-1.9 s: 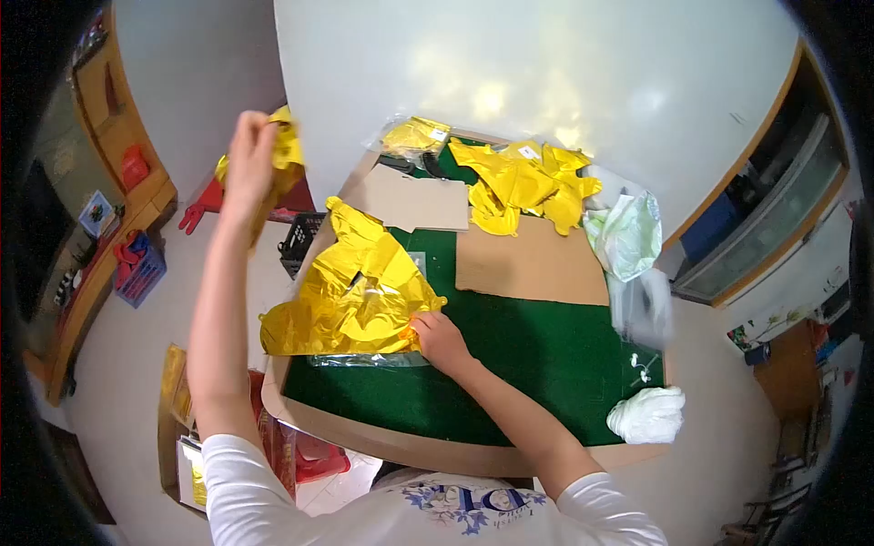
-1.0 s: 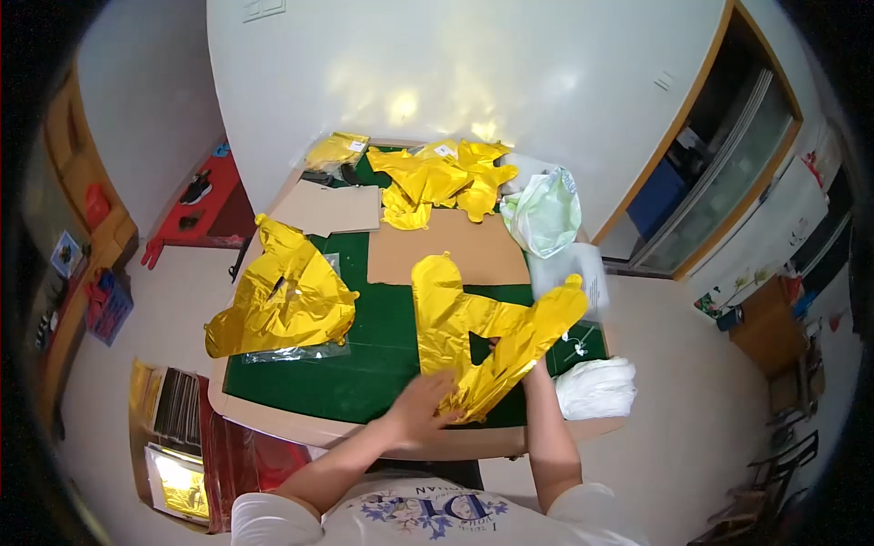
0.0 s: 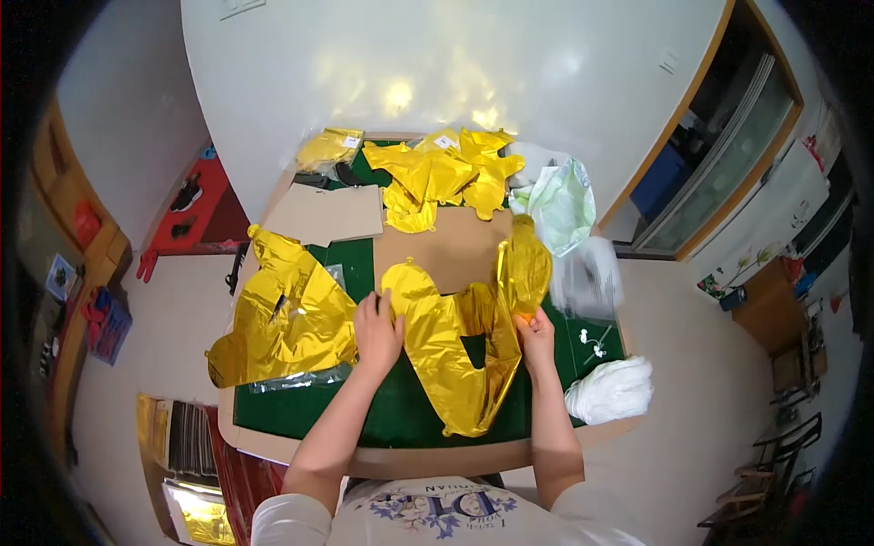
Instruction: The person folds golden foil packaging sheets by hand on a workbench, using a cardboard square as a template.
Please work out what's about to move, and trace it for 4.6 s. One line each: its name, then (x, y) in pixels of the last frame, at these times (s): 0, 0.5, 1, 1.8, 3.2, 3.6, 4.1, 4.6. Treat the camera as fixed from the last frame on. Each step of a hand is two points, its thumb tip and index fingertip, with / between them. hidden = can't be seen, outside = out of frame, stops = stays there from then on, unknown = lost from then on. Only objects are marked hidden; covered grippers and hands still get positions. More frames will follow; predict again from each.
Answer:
gold foil letter A balloon: (467, 341) (459, 327) (454, 307) (451, 309) (458, 316) stops
long gold foil balloon: (489, 175) (489, 175) (489, 175) (489, 175) (490, 173) (489, 170) (489, 168) (504, 130)
left hand: (400, 318)/(389, 291) (387, 270)/(373, 242) (379, 257)/(367, 237) (428, 308)/(428, 284) (484, 197)/(481, 196) (482, 207)/(484, 197) (482, 209)/(488, 193) (483, 215)/(484, 207)
right hand: (515, 316)/(517, 300) (516, 305)/(523, 293) (517, 290)/(523, 281) (523, 290)/(530, 282) (492, 201)/(494, 196) (491, 195)/(497, 200) (503, 176)/(503, 182) (538, 115)/(539, 119)

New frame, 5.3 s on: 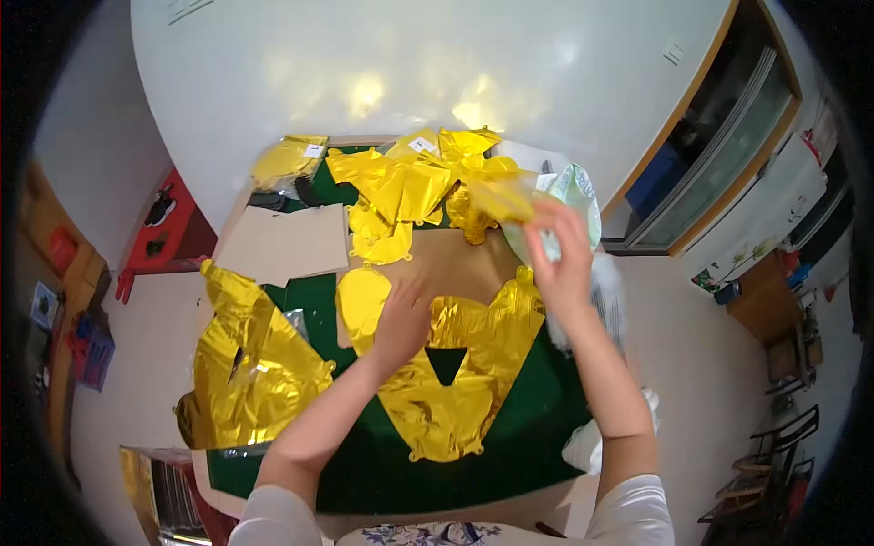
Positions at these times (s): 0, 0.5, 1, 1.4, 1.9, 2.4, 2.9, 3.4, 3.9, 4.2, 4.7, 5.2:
long gold foil balloon: (498, 198) (431, 368) (439, 381) (452, 369) stops
left hand: (430, 314)/(433, 294) (392, 404)/(390, 380) (428, 419)/(424, 391) (459, 404)/(457, 373) (423, 412)/(410, 380) (423, 414)/(410, 380) (413, 423)/(401, 390) (442, 426)/(435, 393) (440, 424)/(434, 393) (441, 425)/(434, 393) (408, 337)/(403, 305) (398, 222)/(393, 219)
right hand: (527, 230)/(536, 226) (464, 461)/(471, 458) (514, 371)/(517, 352) (516, 376)/(519, 355) (496, 383)/(504, 358) (483, 383)/(487, 356) (506, 374)/(514, 348) (505, 376)/(508, 354) (497, 380)/(507, 350) (497, 379)/(507, 349) (478, 331)/(485, 299) (421, 258)/(418, 235)

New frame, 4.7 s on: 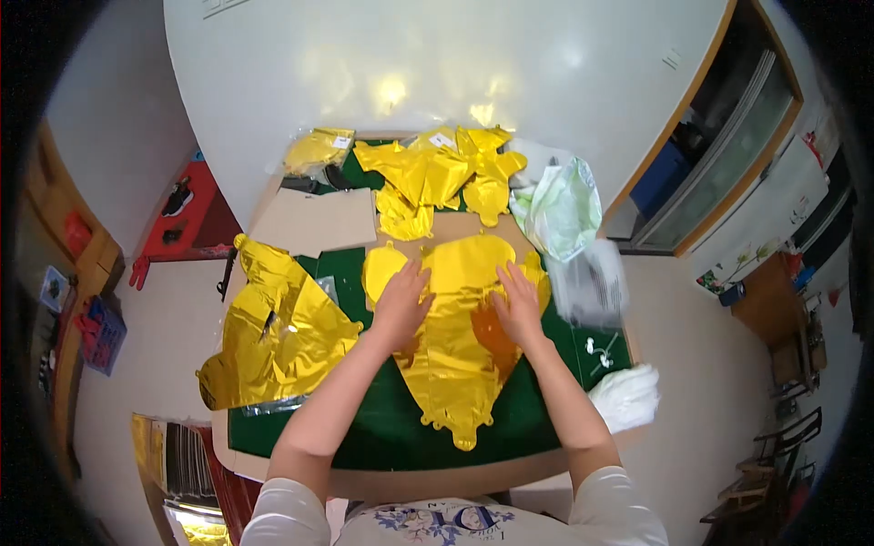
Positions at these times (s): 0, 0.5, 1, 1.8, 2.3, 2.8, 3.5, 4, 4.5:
long gold foil balloon: (396, 171) (396, 173) (387, 166) (400, 314) (464, 311) (469, 317) (444, 322) stops
long gold foil balloon: (438, 177) (438, 177) (438, 177) (438, 177) (438, 177) (438, 177) (434, 175) (461, 109) (488, 133)
left hand: (431, 298)/(428, 270) (420, 206)/(415, 203) (423, 198)/(445, 178) (465, 380)/(485, 362) (479, 410)/(507, 390) (479, 432)/(508, 415) (418, 278)/(417, 255) (400, 266)/(398, 247) (389, 295)/(385, 274)
right hand: (492, 296)/(498, 269) (441, 235)/(439, 215) (443, 204)/(431, 204) (433, 315)/(422, 296) (497, 275)/(496, 278) (515, 249)/(516, 258) (437, 211)/(441, 201) (498, 92)/(498, 95) (531, 72)/(527, 73)

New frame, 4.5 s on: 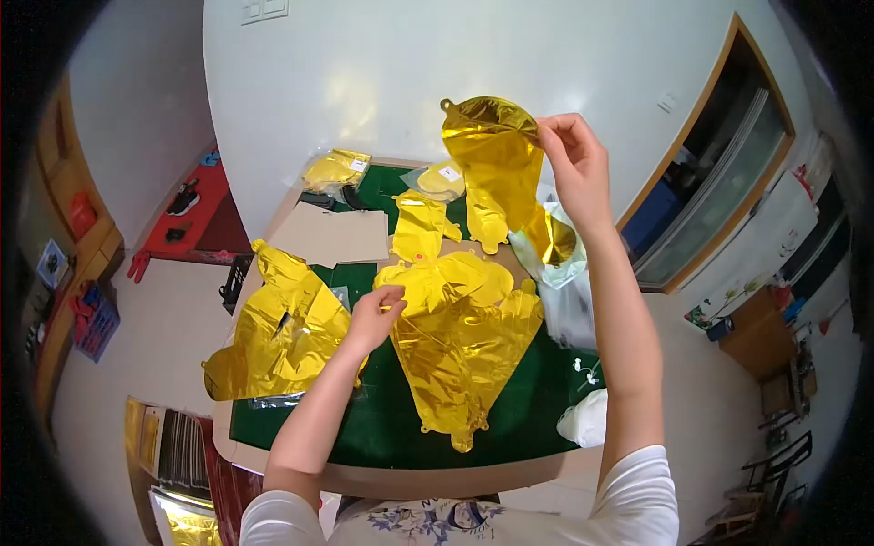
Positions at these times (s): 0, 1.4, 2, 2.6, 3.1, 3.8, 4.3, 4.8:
long gold foil balloon: (503, 171) (433, 332) (455, 340) (466, 352) stops
left hand: (403, 305)/(399, 286) (401, 331)/(403, 327) (415, 378)/(410, 354) (423, 372)/(416, 349) (414, 370)/(415, 355) (455, 365)/(443, 335) (416, 358)/(417, 340) (429, 371)/(435, 349)
right hand: (542, 127)/(539, 127) (476, 272)/(485, 277) (511, 285)/(522, 276) (501, 369)/(502, 353) stops

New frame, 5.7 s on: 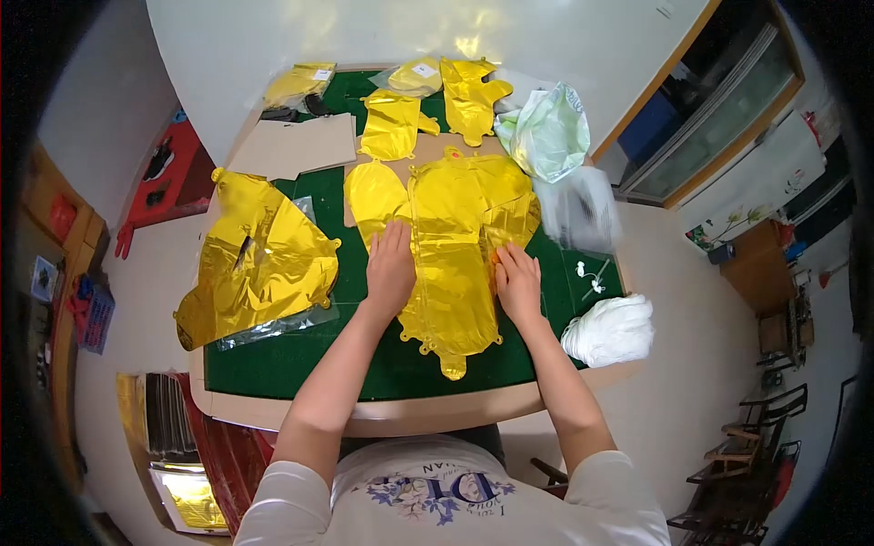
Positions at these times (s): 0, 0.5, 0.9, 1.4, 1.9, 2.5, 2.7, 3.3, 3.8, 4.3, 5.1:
left hand: (406, 252)/(405, 226) (404, 274)/(396, 244) (417, 269)/(410, 241) (426, 303)/(429, 271) (410, 285)/(403, 256) (429, 316)/(434, 284) (420, 303)/(417, 271) (425, 274)/(413, 244) (436, 286)/(436, 254) (429, 283)/(419, 250) unknown
right hand: (499, 267)/(502, 248) (489, 274)/(492, 254) (491, 265)/(493, 247) (491, 263)/(493, 245) (490, 267)/(493, 249) (490, 261)/(493, 244) (491, 262)/(493, 245) (490, 263)/(493, 245) (491, 263)/(493, 245) (491, 268)/(488, 253) (487, 271)/(482, 256)

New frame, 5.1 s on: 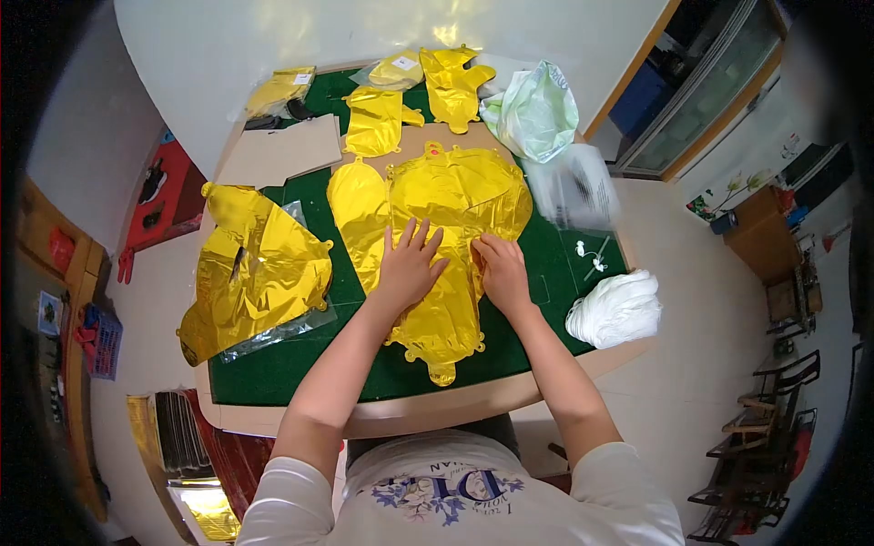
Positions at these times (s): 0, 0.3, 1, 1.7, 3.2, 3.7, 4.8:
right hand: (483, 259)/(477, 244) (482, 258)/(477, 244) (488, 261)/(476, 249) (508, 272)/(502, 264) (496, 247)/(511, 241) (487, 268)/(477, 246) (466, 276)/(454, 256)

